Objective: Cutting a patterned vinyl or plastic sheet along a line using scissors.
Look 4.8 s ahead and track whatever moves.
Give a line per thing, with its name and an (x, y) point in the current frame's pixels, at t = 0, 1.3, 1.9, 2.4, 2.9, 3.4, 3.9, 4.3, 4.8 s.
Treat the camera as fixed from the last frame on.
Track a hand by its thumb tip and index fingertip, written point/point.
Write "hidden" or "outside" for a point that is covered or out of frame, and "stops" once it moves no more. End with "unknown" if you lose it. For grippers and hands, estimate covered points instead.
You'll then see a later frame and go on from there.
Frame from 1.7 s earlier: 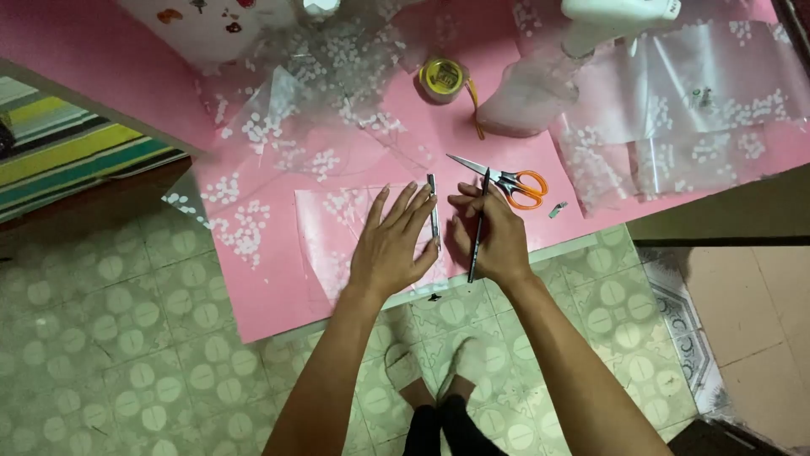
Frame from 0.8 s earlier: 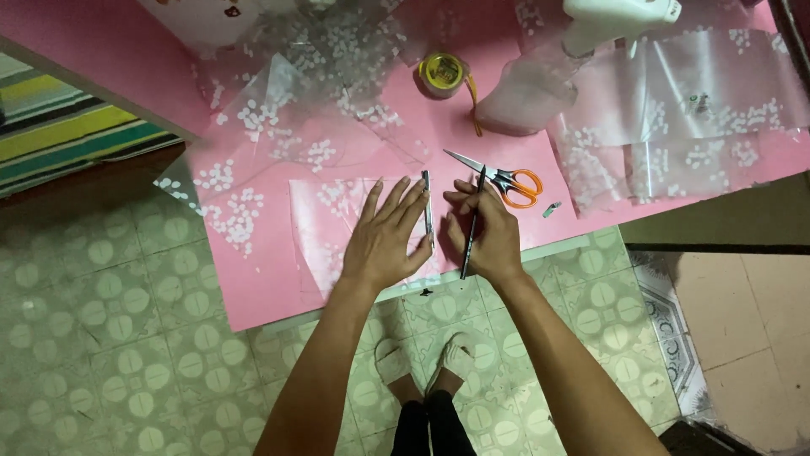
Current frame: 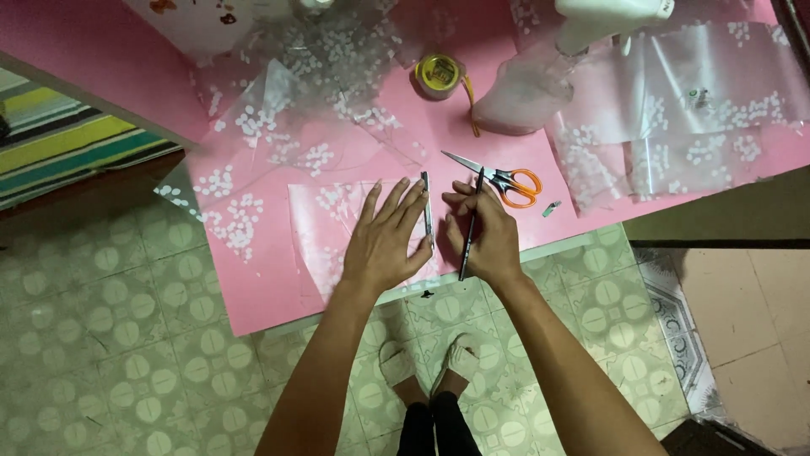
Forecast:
black pencil: (472, 224) (476, 209) (473, 208) (471, 210) (468, 210) (468, 214) (470, 238) (495, 258) (448, 240)
left hand: (429, 237)/(427, 196) (428, 238)/(427, 197) (428, 238)/(427, 197) (426, 241)/(427, 200) (427, 240)/(428, 198) (426, 241)/(427, 198) (423, 241)/(425, 197) (424, 239)/(424, 198) (415, 225)/(418, 189)
right hand: (446, 216)/(460, 219) (455, 193)/(447, 188) (454, 194)/(447, 191) (452, 194)/(446, 191) (449, 197)/(444, 195) (444, 202)/(442, 202) (446, 226)/(443, 224) (463, 239)/(455, 233) (421, 242)/(433, 229)

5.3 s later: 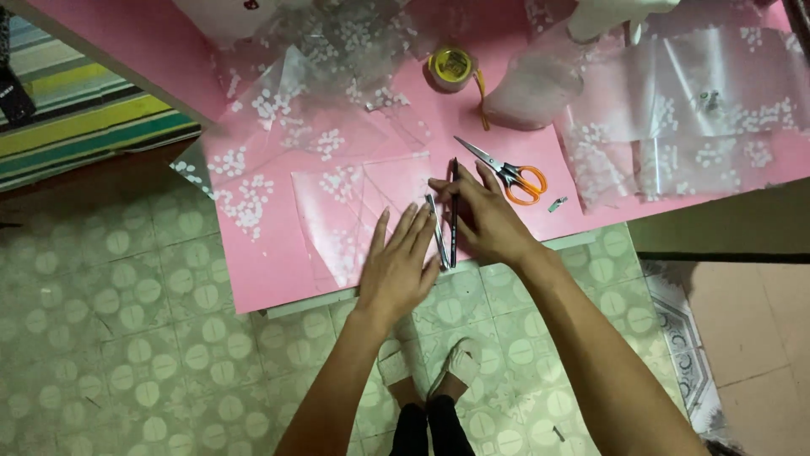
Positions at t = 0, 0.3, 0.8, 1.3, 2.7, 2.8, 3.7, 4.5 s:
black pencil: (454, 213) (455, 212) (458, 211) (458, 211) (487, 230) (485, 230) (488, 267) (495, 209)
right hand: (440, 215)/(442, 201) (442, 217)/(444, 201) (442, 216)/(447, 202) (439, 217)/(446, 201) (461, 223)/(455, 218) (460, 225)/(456, 219) (463, 259)/(457, 262) (470, 195)/(462, 187)

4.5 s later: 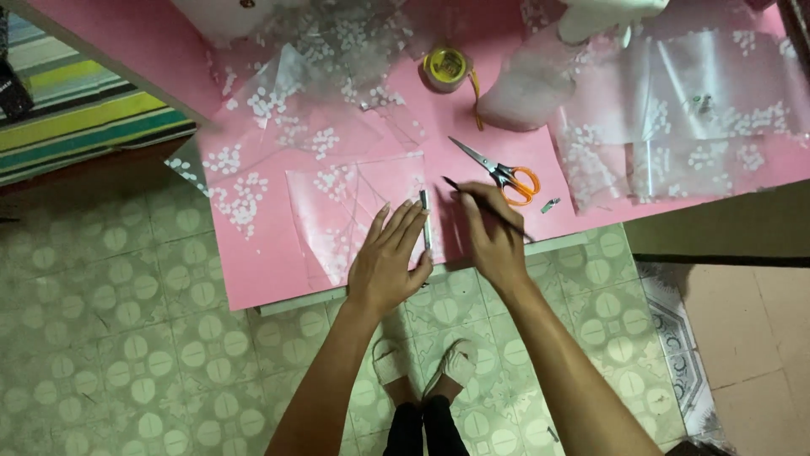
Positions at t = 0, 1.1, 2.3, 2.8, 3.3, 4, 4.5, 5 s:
frosted leaf-patterned plastic sheet: (361, 219) (347, 223) (330, 193) (172, 134) hidden hidden hidden hidden
orange-handled scissors: (497, 171) (497, 171) (497, 171) (503, 194) (560, 174) hidden hidden hidden
black pencil: (489, 209) hidden (444, 211) stops
slim metal tool (straightedge): (427, 227) (403, 210) hidden hidden hidden hidden hidden hidden
left hand: (429, 250)/(428, 212) (383, 226)/(376, 207) (317, 226)/(311, 185) (164, 256)/(189, 183) unknown
right hand: (465, 195)/(457, 187) (409, 182)/(421, 158) (489, 218)/(488, 199) (511, 198)/(520, 191) (533, 194)/(527, 169) unknown

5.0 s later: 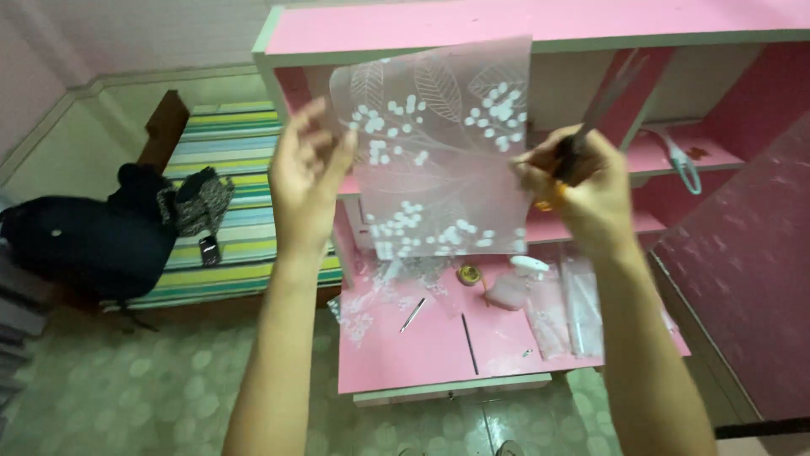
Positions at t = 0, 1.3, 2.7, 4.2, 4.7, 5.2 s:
frosted leaf-patterned plastic sheet: (437, 152) (612, 171) (372, 158) (365, 172) stops
orange-handled scissors: (576, 143) (782, 219) (470, 270) (463, 267) stops
left hand: (354, 138)/(319, 104) (507, 193)/(513, 140) (444, 198)/(429, 185) (450, 212)/(435, 180) stops
right hand: (511, 172)/(539, 150) (695, 214)/(733, 206) (462, 294)/(441, 249) (458, 292)/(433, 263) stops

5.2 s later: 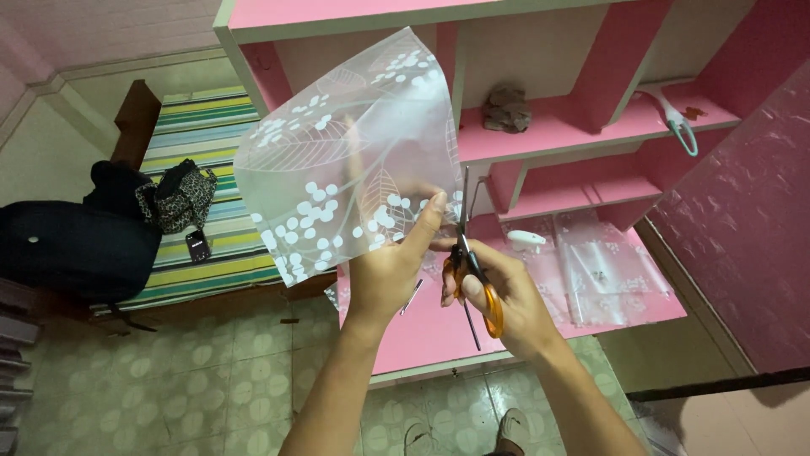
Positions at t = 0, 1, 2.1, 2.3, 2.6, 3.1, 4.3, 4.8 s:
left hand: (448, 196)/(424, 156) (450, 197)/(421, 152) (454, 193)/(427, 152) (454, 189)/(424, 147) (455, 190)/(424, 145) (446, 195)/(408, 133) (397, 209)/(368, 107) (366, 216)/(358, 97)

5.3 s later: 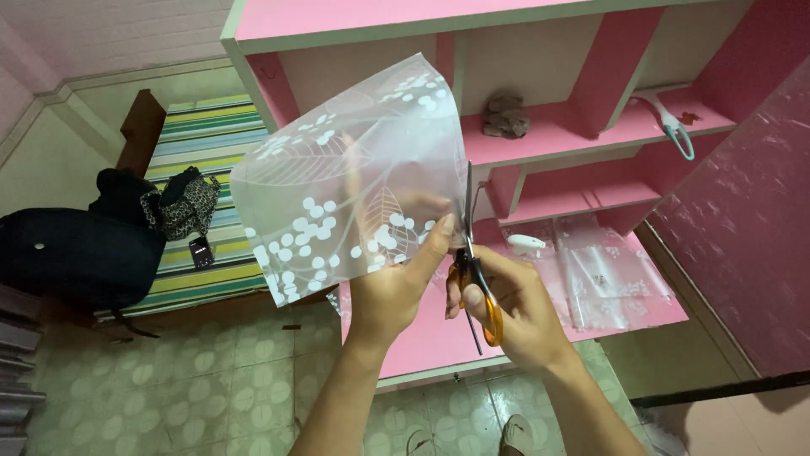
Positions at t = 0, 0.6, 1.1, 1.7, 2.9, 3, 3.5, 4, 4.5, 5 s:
frosted leaf-patterned plastic sheet: (354, 181) (359, 191) (357, 156) (319, 124) (308, 130) (306, 128) (303, 139) (297, 139) (302, 133) (306, 131)
left hand: (340, 245)/(357, 115) (295, 266)/(354, 120) (139, 226)/(277, 88) (258, 137)/(248, 86) (283, 149)/(279, 102) (286, 151)/(299, 124) (282, 151)/(294, 124) (273, 156)/(278, 119) (272, 141)/(285, 114) (275, 136)/(262, 86)
right hand: (459, 286)/(436, 262) (457, 290)/(435, 261) (468, 295)/(449, 258) (470, 303)/(447, 250) (475, 298)/(463, 294) (472, 299)/(465, 294) (474, 301)/(456, 290) (466, 294)/(448, 265) (458, 281)/(456, 285) (460, 277)/(454, 270)

